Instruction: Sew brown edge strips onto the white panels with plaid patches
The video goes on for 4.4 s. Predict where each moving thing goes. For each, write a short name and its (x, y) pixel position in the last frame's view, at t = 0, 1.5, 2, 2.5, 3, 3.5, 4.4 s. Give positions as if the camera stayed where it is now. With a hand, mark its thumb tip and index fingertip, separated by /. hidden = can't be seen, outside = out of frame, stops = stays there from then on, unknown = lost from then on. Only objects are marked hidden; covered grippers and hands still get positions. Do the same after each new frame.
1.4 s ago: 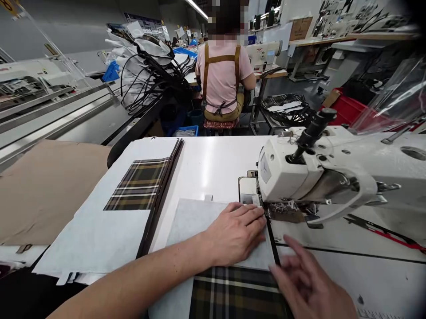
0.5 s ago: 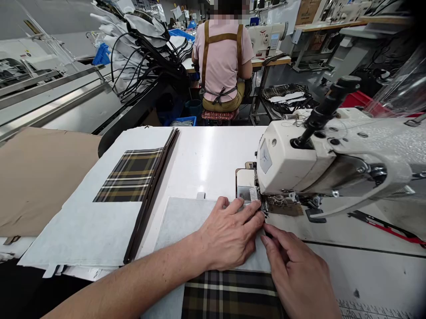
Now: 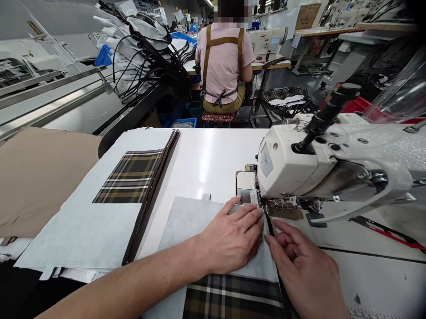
white panel with plaid patch and brown edge: (208, 300) (212, 296) (209, 292) (210, 271) (213, 252) (209, 251) (215, 204)
left hand: (263, 238)/(266, 220) (175, 279)/(177, 249) unknown

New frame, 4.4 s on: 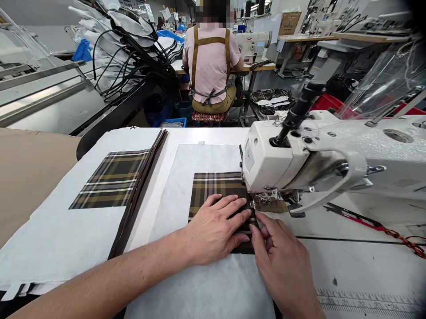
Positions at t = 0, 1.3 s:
white panel with plaid patch and brown edge: (203, 204) (204, 163)

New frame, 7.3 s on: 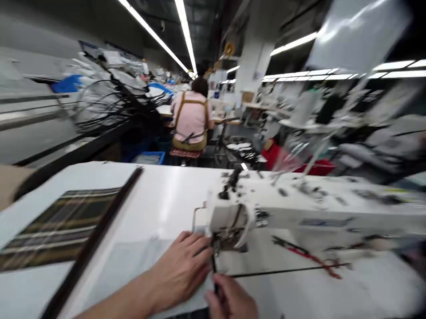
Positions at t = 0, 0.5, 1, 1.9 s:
white panel with plaid patch and brown edge: (150, 310) (147, 287) (144, 268) outside

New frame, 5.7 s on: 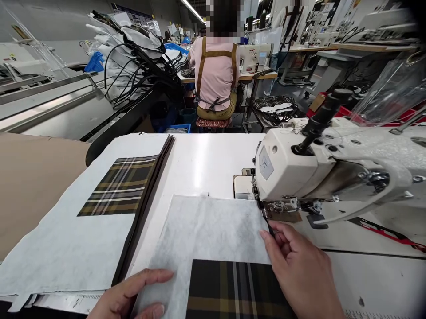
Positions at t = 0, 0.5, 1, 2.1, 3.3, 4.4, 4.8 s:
white panel with plaid patch and brown edge: (208, 297) (210, 285) (210, 267) (209, 254) (212, 197) (213, 169) (213, 161)
right hand: (265, 228)/(267, 226) (270, 228)/(269, 225) (269, 232)/(268, 225) stops

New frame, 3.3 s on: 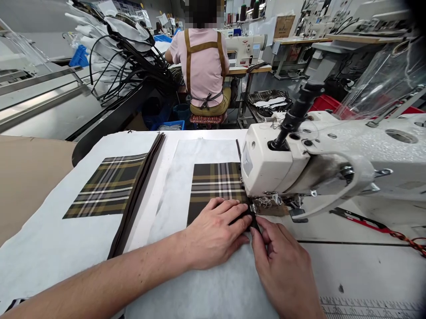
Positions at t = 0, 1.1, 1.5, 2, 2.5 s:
white panel with plaid patch and brown edge: (201, 195) (202, 167) (202, 159) (197, 152) (193, 155)
left hand: (249, 238)/(252, 219) (251, 238)/(252, 222) (251, 235)/(254, 217) (242, 223)/(244, 215) (184, 167)/(181, 151)
right hand: (257, 229)/(255, 219) (257, 230)/(256, 218) (258, 228)/(256, 217) (258, 232)/(258, 220) (227, 208)/(223, 213)

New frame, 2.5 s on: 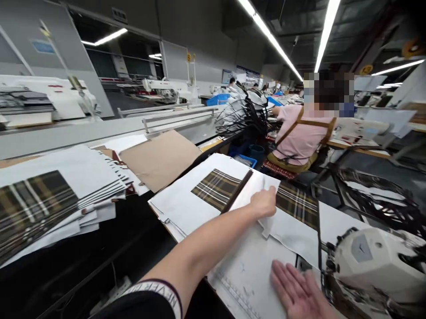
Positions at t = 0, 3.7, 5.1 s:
white panel with plaid patch and brown edge: (283, 200) (217, 181) (217, 181)
white panel with plaid patch and brown edge: (30, 193) outside (243, 317)
left hand: (272, 204)/(272, 191) (330, 306)/(332, 296) unknown
right hand: (309, 264)/(291, 265) outside (337, 310)/(333, 303)

